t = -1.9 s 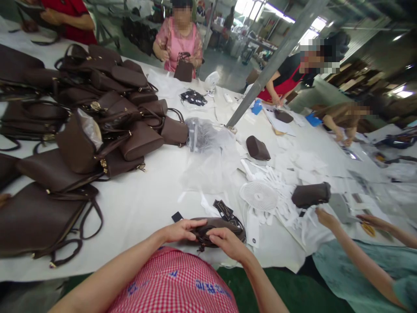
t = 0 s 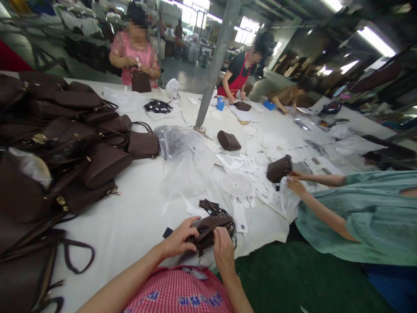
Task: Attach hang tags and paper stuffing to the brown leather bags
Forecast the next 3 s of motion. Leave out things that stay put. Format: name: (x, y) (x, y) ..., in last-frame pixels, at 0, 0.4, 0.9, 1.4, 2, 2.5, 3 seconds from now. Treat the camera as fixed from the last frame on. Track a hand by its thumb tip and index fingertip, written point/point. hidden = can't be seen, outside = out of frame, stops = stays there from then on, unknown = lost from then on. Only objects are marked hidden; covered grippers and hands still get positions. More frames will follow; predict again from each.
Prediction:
brown leather zip bag: (207, 232) (205, 236) (198, 226) (195, 230) (199, 231) (192, 223) (193, 228)
left hand: (200, 251)/(197, 244) (193, 241)/(202, 231) (191, 256)/(192, 220) (177, 256)/(189, 225) (190, 247)/(192, 225) (184, 243)/(182, 218) (183, 241)/(186, 226)
right hand: (216, 232)/(212, 235) (212, 229)/(210, 237) (198, 227)/(196, 232) (195, 228)/(196, 236) (188, 234)/(191, 245) (179, 230)/(180, 241) (179, 234)/(181, 246)

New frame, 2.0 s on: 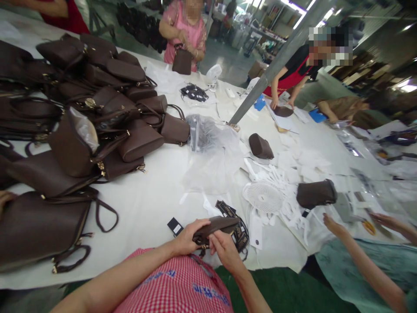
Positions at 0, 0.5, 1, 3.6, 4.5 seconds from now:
brown leather zip bag: (215, 230) (210, 220) (211, 225) hidden (257, 169)
left hand: (207, 245)/(212, 224) (201, 238)/(203, 214) (200, 236)/(206, 223) (135, 161)/(140, 166) unknown
right hand: (210, 233)/(209, 244) (201, 227)/(199, 237) (201, 230)/(200, 242) unknown

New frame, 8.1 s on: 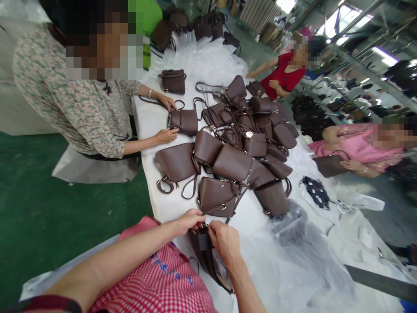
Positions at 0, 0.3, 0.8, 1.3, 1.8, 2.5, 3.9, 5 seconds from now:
black hang tag: (203, 241) (202, 239) (203, 238) (206, 238) (203, 255) hidden hidden hidden
left hand: (209, 220)/(204, 221) (208, 219)/(204, 220) (207, 219)/(205, 219) (205, 229)/(207, 223) (193, 212)/(200, 211) (197, 217)/(199, 208) (196, 212)/(195, 211) (196, 210)/(196, 211)
right hand: (211, 226)/(211, 232) (208, 223)/(206, 229) (211, 224)/(209, 228) (212, 224)/(210, 227) (206, 220)/(200, 216) (200, 219)/(199, 222) (195, 229)/(190, 226) (202, 217)/(199, 216)

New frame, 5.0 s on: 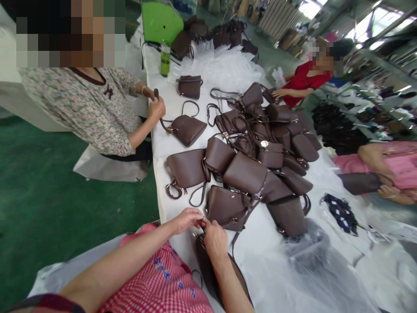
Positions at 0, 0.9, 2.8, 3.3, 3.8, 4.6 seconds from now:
brown leather bag with long strap: (218, 268) (227, 279) (257, 298) (244, 280) outside (261, 301)
left hand: (204, 220)/(204, 221) (199, 226)/(198, 225) (246, 259)/(260, 261) (247, 249)/(252, 249) (308, 309)/(294, 299) (311, 289)/(294, 279)
right hand: (210, 228)/(207, 226) (214, 242)/(215, 239) (391, 305)/(356, 280) unknown

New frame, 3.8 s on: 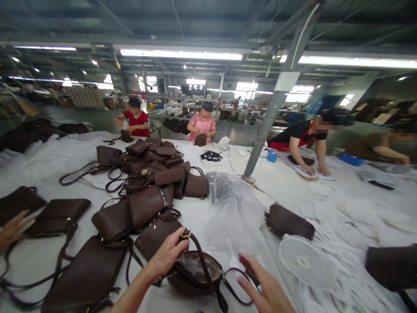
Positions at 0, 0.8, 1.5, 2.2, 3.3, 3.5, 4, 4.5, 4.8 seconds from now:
brown leather bag with long strap: (194, 273) (188, 272) (191, 270) (192, 269) (200, 264) (200, 265) (205, 265) (204, 268) (201, 270)
white paper strip: hidden hidden hidden hidden hidden hidden (253, 264) (228, 255) (207, 248)
left hand: (191, 240)/(188, 245) (188, 229)/(190, 233) (169, 223)/(172, 227) (184, 233)/(181, 232) (188, 238)/(183, 244) (189, 241)/(184, 246) (192, 237)/(186, 245) (193, 240)/(187, 247) (197, 244)/(198, 239)

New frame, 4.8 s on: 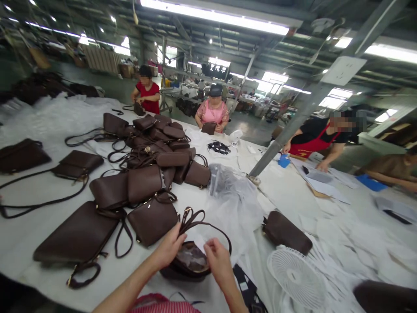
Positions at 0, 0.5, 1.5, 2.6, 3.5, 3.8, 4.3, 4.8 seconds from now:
brown leather bag with long strap: (187, 261) (177, 268) (185, 271) (191, 269) (191, 266) (186, 266) (188, 267) (191, 264)
white paper strip: (197, 240) (193, 272) (194, 248) (193, 249) (194, 241) (191, 238) (197, 237) (197, 237)
left hand: (188, 235)/(189, 229) (191, 255)/(194, 226) (189, 236)/(191, 248) (189, 248)/(197, 241) (194, 261)/(189, 254) (190, 252)/(186, 255) (190, 270)/(195, 268) (195, 273)/(192, 274)
right hand: (204, 243)/(206, 249) (192, 240)/(191, 245) (189, 252)/(189, 240) (192, 239)/(195, 239) (191, 225)/(191, 232) (189, 227)/(190, 223) (191, 249)/(194, 257) (192, 250)/(189, 253)

